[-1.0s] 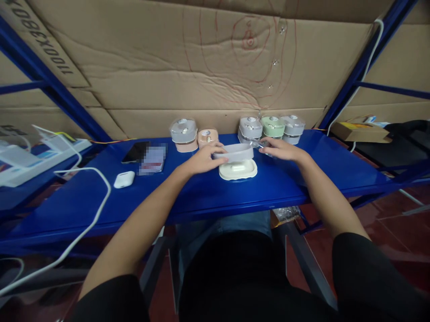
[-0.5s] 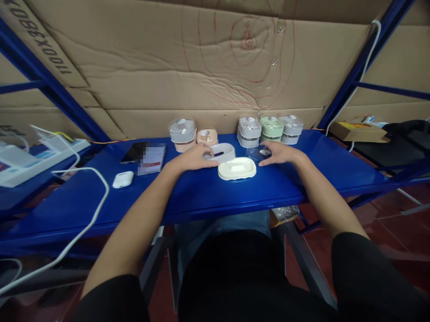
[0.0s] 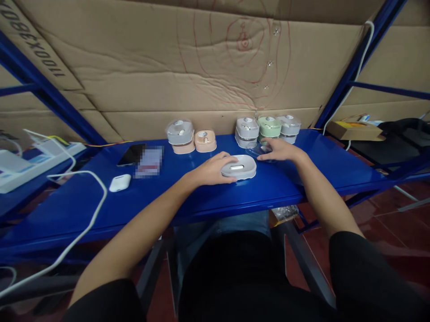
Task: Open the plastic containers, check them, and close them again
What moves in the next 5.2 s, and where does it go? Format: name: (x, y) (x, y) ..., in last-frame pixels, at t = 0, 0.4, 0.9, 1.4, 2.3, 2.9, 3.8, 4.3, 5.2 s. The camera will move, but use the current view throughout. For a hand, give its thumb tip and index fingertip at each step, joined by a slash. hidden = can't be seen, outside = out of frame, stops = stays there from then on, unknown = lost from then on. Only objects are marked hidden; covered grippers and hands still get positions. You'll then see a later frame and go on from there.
grey slotted container insert: (239, 166) (236, 166) (233, 165) (232, 165) (232, 156) (224, 140) stops
clear container lid: (263, 148) (236, 159) (233, 160) (233, 160) (232, 149) (225, 135) stops
cream container base: (240, 177) (236, 176) (235, 176) (235, 176) (231, 166) (223, 149) hidden hidden (227, 148)
peach slotted container insert: (206, 143) (206, 143) (206, 143) (206, 143) (206, 143) (206, 143) (216, 164) (230, 166) (213, 154)
clear container lid: (205, 137) (205, 137) (205, 137) (205, 137) (205, 137) (205, 137) (217, 158) (234, 150) (256, 153)
cream container base: (206, 151) (206, 151) (206, 151) (206, 151) hidden hidden hidden (231, 176) (234, 168)
left hand: (237, 181)/(238, 163) (233, 182)/(227, 146) (230, 180)/(226, 144) (230, 179)/(226, 145) (221, 160)/(221, 159) (221, 158)/(222, 150) (215, 146)/(214, 139) (227, 175)/(230, 146) (212, 163)/(203, 163)
right hand: (256, 159)/(256, 143) (238, 174)/(233, 151) (232, 173)/(226, 152) (231, 172)/(226, 153) (238, 164)/(237, 147) (230, 149)/(230, 148) (219, 175)/(217, 157) (234, 163)/(228, 146) (256, 166)/(251, 146)

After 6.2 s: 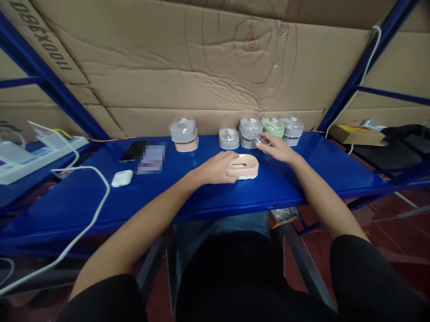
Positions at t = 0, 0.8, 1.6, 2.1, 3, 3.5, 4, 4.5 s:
peach slotted container insert: (242, 165) (239, 165) (239, 165) (234, 162) (225, 131) (226, 131) stops
clear container lid: (263, 143) (240, 160) (239, 161) (235, 158) (225, 123) (227, 124) stops
cream container base: (243, 177) (242, 177) (242, 177) (234, 173) hidden hidden hidden hidden
grey slotted container insert: (183, 131) (183, 131) (183, 131) (183, 131) (186, 131) (185, 131) (235, 160) (240, 169)
clear container lid: (183, 124) (183, 124) (183, 124) (183, 124) (185, 125) (184, 123) (236, 151) (251, 145)
cream container base: (184, 140) (184, 140) (184, 140) (184, 140) hidden hidden (237, 170) (237, 174)
left hand: (235, 178)/(240, 159) (240, 179)/(232, 144) (238, 180)/(234, 155) (230, 176)/(228, 151) (196, 138)/(186, 123) (192, 137)/(181, 119) (228, 170)/(237, 149) (237, 183)/(241, 150)
right hand: (254, 145)/(254, 136) (236, 174)/(231, 152) (236, 175)/(231, 153) (240, 176)/(232, 149) (215, 131)/(231, 122) (221, 129)/(234, 123) (238, 167)/(231, 140) (247, 154)/(245, 146)

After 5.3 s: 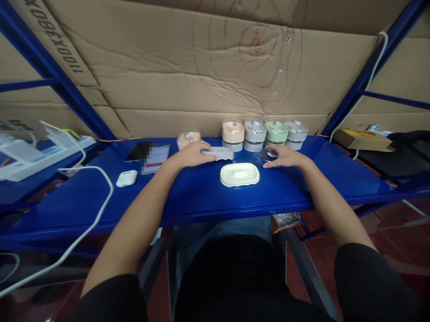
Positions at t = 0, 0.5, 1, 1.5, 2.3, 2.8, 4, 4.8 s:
grey slotted container insert: (218, 154) (231, 154) (243, 172) (241, 168) (240, 167) (239, 168) (215, 165) (212, 144)
clear container lid: (265, 157) (265, 158) (266, 156) (242, 162) (240, 163) (239, 164) (215, 159) (212, 138)
cream container base: (239, 174) (239, 174) (239, 174) (244, 180) (242, 180) (242, 180) (216, 174) (214, 152)
left hand: (218, 160)/(212, 159) (226, 170)/(224, 161) (238, 189)/(244, 166) (238, 185)/(236, 144) (237, 183)/(237, 155) (237, 183)/(237, 157) (211, 177)/(210, 156) (206, 148)/(205, 141)
right hand: (262, 167)/(261, 151) (264, 170)/(260, 152) (263, 166)/(262, 150) (238, 178)/(231, 154) (236, 175)/(232, 155) (236, 176)/(232, 156) (247, 157)/(239, 151) (247, 156)/(241, 161)

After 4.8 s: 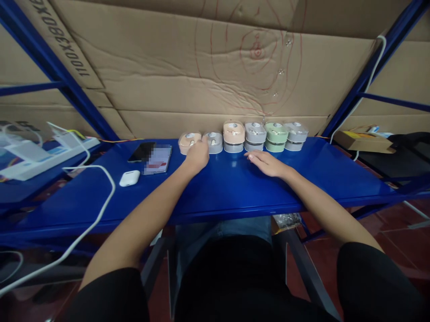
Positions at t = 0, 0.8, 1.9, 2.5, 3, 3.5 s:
peach slotted container insert: (189, 145) (190, 168) (244, 164) (221, 156) (247, 168) (247, 172)
clear container lid: (189, 140) (193, 158) (268, 153) (266, 158) (267, 157) (256, 155)
cream container base: hidden (188, 179) (244, 178) stops
left hand: (206, 149)/(206, 142) (206, 167)/(191, 150) (240, 169)/(241, 170) (221, 165)/(213, 162) (245, 182)/(243, 168) (243, 186)/(239, 152)
right hand: (247, 157)/(241, 162) (247, 157)/(242, 160) (264, 163)/(264, 152) (265, 171)/(261, 152) (264, 169)/(261, 151) (255, 171)/(247, 148)

